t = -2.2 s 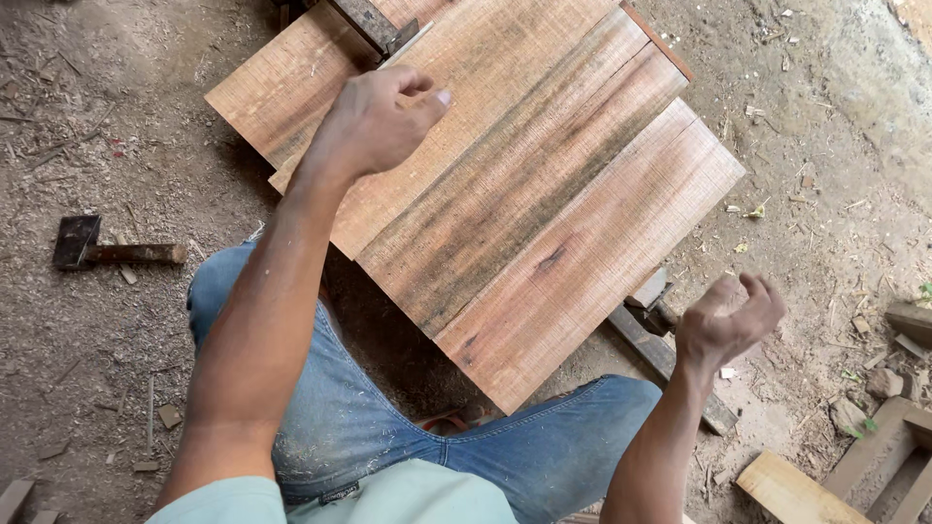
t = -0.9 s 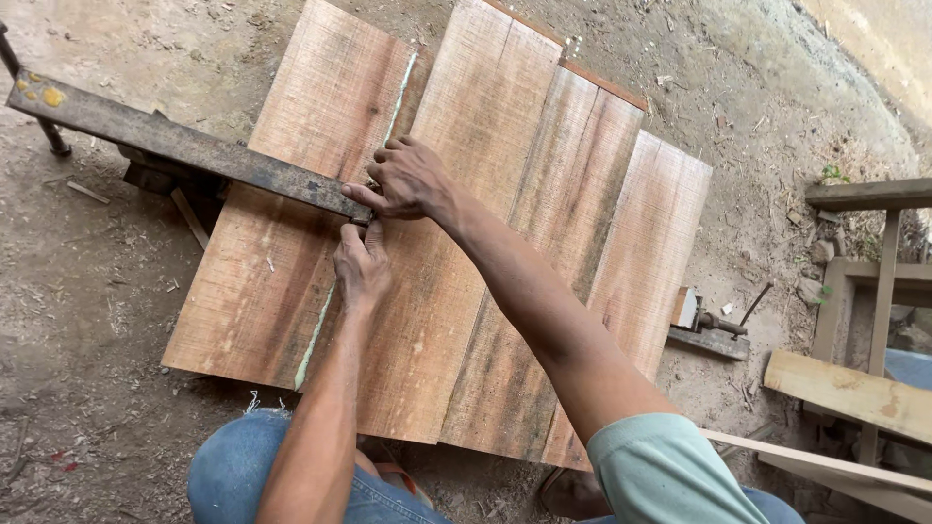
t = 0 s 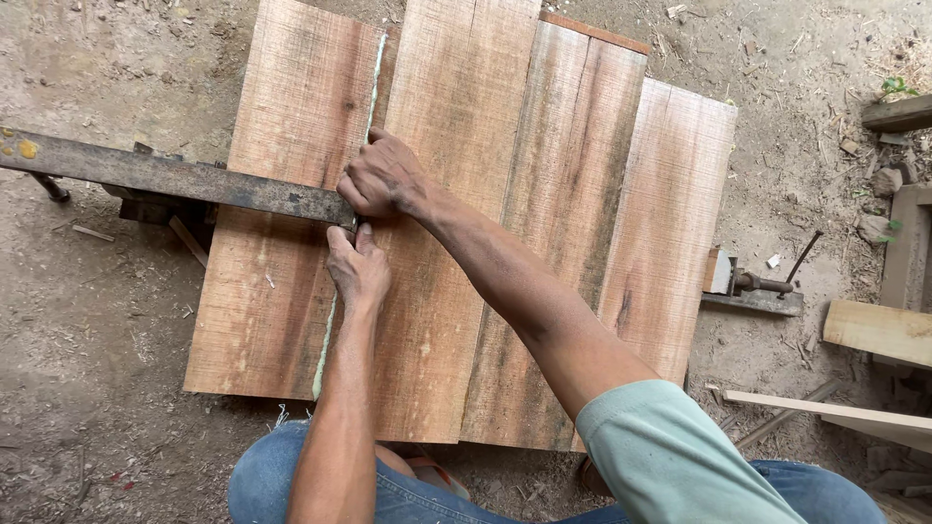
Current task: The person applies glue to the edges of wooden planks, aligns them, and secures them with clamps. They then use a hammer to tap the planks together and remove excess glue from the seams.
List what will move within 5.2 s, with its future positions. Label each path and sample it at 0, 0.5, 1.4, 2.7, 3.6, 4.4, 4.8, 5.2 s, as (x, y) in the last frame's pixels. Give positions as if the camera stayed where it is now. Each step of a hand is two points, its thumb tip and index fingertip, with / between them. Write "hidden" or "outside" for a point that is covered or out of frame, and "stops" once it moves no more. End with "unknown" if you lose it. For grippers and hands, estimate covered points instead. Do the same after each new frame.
thin wooden shim strip: hidden hidden (360, 226) (363, 226) (360, 227) (359, 226) (358, 227) (367, 202)
left hand: (367, 225)/(355, 236) (349, 217)/(357, 238) (359, 235)/(356, 244) (368, 232)/(357, 243) (368, 230)/(358, 243) (369, 232)/(355, 244) (371, 230)/(351, 238) (372, 223)/(353, 235)
right hand: (345, 178)/(374, 194) (341, 181)/(375, 196) (348, 177)/(378, 196) (347, 177)/(380, 198) (351, 180)/(380, 201) (346, 178)/(376, 199) (339, 177)/(371, 195) (538, 173)/(535, 169)

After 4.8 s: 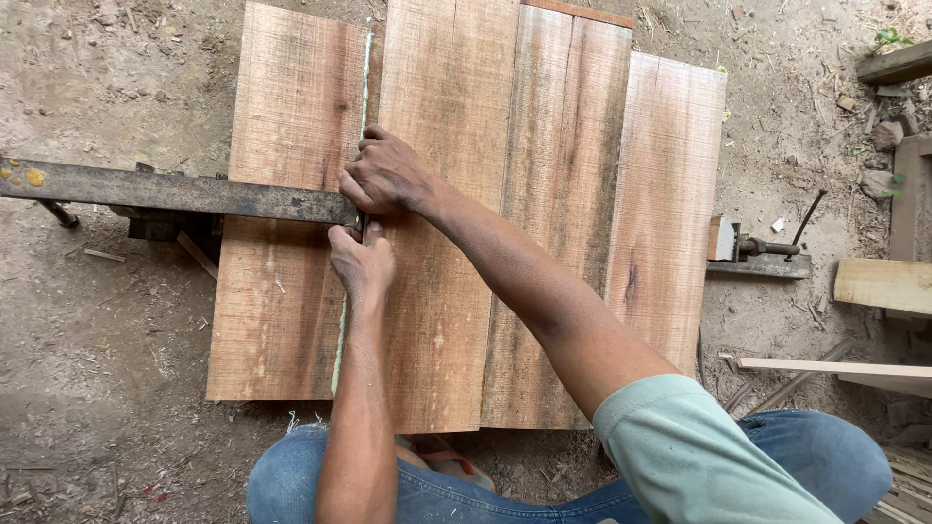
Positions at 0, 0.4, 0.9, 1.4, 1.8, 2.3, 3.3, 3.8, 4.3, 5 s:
metal bar clamp screw with crank handle: (782, 247) (782, 247) (779, 246) (765, 237) (762, 234) (765, 229) (811, 231) (809, 230) (775, 229) (757, 230)
thin wooden shim strip: (364, 223) (370, 198) (361, 199) (377, 187) stops
left hand: (377, 224)/(358, 234) (377, 217)/(359, 231) (370, 221)/(342, 237) (414, 311)/(348, 314) (515, 394)/(467, 426) (612, 384)/(590, 373) (582, 388)/(573, 375) (593, 385)/(584, 375) (590, 387)/(581, 377) (619, 377)/(590, 373)
right hand: (339, 175)/(373, 190) (538, 151)/(535, 148) (812, 244)/(796, 261) (776, 209)/(760, 241) (767, 221)/(754, 231) (772, 233)/(767, 252) (838, 258)/(819, 273) (833, 228)/(839, 228) (769, 198)/(770, 190) (752, 200)/(739, 204)

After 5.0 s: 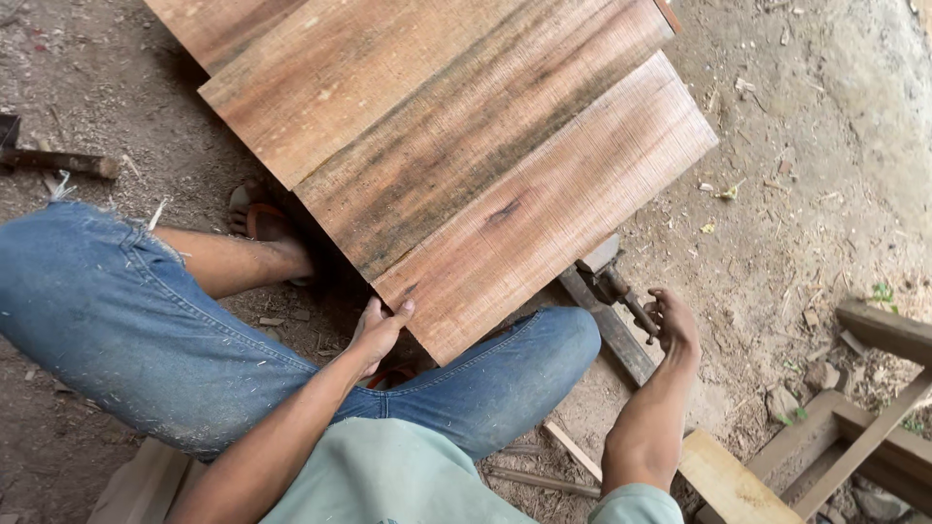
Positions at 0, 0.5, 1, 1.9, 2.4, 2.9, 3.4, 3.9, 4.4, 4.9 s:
small hatchet with wooden handle: (29, 157) (29, 157) (29, 157) (29, 157) (29, 157) (29, 157) (29, 157) (29, 157) (29, 157) outside
metal bar clamp screw with crank handle: (642, 316) (667, 312) (651, 319) (676, 310) (684, 313) (654, 318) (663, 307) stops
left hand: (411, 302)/(399, 294) (449, 350)/(422, 359) (519, 327)/(522, 317) (508, 314)/(544, 322) (518, 312)/(531, 322) (513, 322)/(522, 327) (504, 345)/(526, 291) (331, 247)/(314, 202) (81, 197)/(91, 208) (24, 149)/(39, 153)
right hand: (660, 293)/(649, 292) (675, 345)/(662, 327) (649, 346)/(640, 354) (735, 325)/(702, 324) (777, 329)/(736, 321) (722, 246)/(704, 254) (571, 432)/(560, 436) (648, 355)/(647, 352) (618, 313)/(619, 314) (495, 309)/(507, 305)

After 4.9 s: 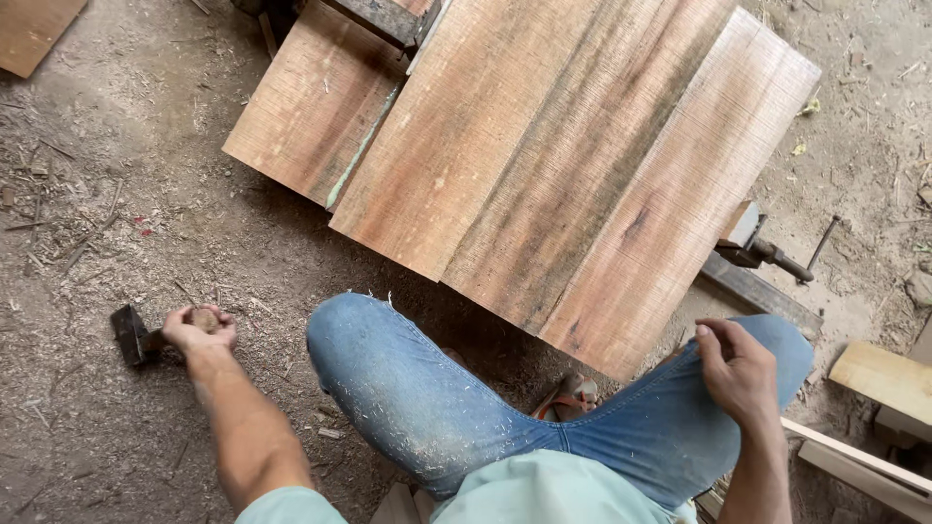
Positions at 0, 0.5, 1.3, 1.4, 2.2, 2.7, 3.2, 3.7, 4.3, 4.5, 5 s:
small hatchet with wooden handle: (150, 339) (253, 253) (421, 357) (403, 372) (431, 355) (423, 354) (491, 331) (640, 319) (635, 328) (634, 325) (636, 284)
left hand: (187, 308)/(196, 307) (416, 320)/(398, 292) (347, 257)/(321, 233) (350, 259)/(318, 232) (379, 238)/(348, 210) (400, 236)/(363, 205) (393, 202)/(362, 204) (402, 208)/(391, 205) (448, 249)/(457, 258) (447, 247)/(456, 255) (498, 293)/(503, 302)
right hand: (705, 329)/(706, 320) (500, 331)/(483, 285) (473, 386)/(472, 357) (465, 391)/(462, 360) (482, 376)/(486, 347) (486, 366)/(477, 336) (540, 381)/(545, 348) (623, 377)/(623, 362) (624, 378)/(619, 366) (624, 369)/(622, 364) (636, 332)/(633, 339)

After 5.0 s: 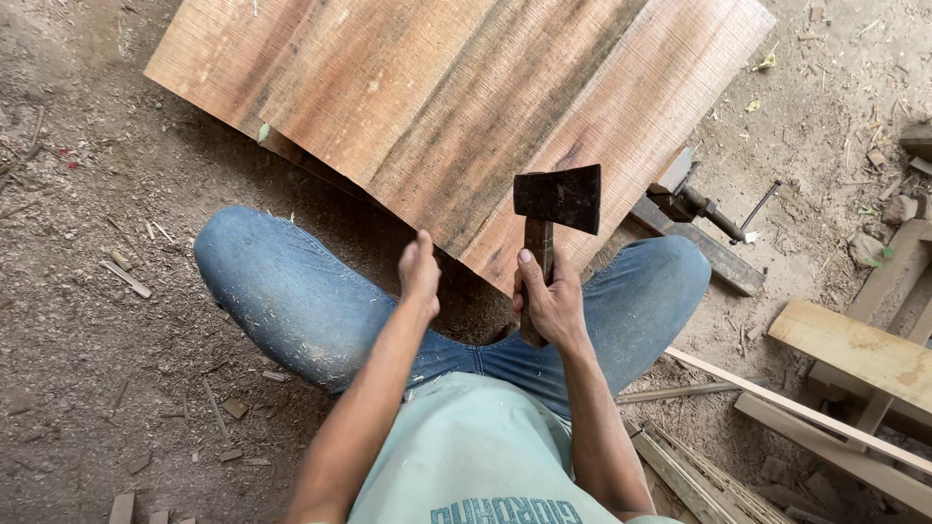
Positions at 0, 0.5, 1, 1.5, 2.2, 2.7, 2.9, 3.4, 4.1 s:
small hatchet with wooden handle: (545, 218) (551, 246) (525, 232) (502, 251) (574, 189) (785, 26) (788, 2) outside (688, 44)
left hand: (420, 230)/(429, 241) (458, 252)/(456, 269) (453, 256)/(446, 274) (451, 251)/(443, 270) (448, 254)/(446, 263) (453, 253)/(423, 247) (527, 221)/(505, 202) outside/(689, 2) outside
right hand: (522, 255)/(525, 266) (538, 262)/(549, 255) (517, 252)/(533, 252) (497, 279)/(512, 280) (552, 227)/(554, 245) (745, 68)/(739, 86) (763, 42)/(745, 67) (834, 31)/(810, 50) (689, 61)/(686, 79)

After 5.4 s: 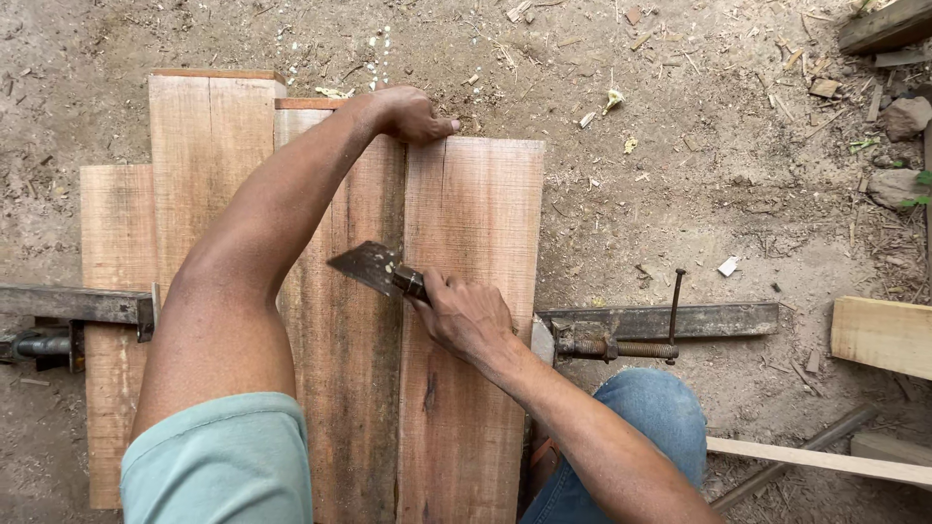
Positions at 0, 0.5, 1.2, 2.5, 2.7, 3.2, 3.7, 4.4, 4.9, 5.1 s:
small hatchet with wooden handle: (393, 277) (403, 268) (397, 265) (300, 270) (259, 252) (256, 242) (278, 230) (286, 223) (287, 225) (293, 228)
left hand: (461, 125)/(418, 142) (462, 126)/(422, 143) (448, 102)/(429, 112) (315, 57)/(288, 58) (316, 61)/(293, 53) (311, 61)/(292, 77) (316, 62)/(294, 81) (310, 55)/(291, 73) (308, 62)/(284, 62) (309, 56)/(285, 57)
right hand: (419, 299)/(438, 288) (426, 292)/(441, 286) (418, 291)/(439, 281) (319, 296)/(346, 290) (280, 275)/(312, 264) (280, 270)/(311, 269) (305, 259)/(328, 259) (310, 254)/(330, 253) (315, 259)/(334, 253) (319, 260)/(336, 255)

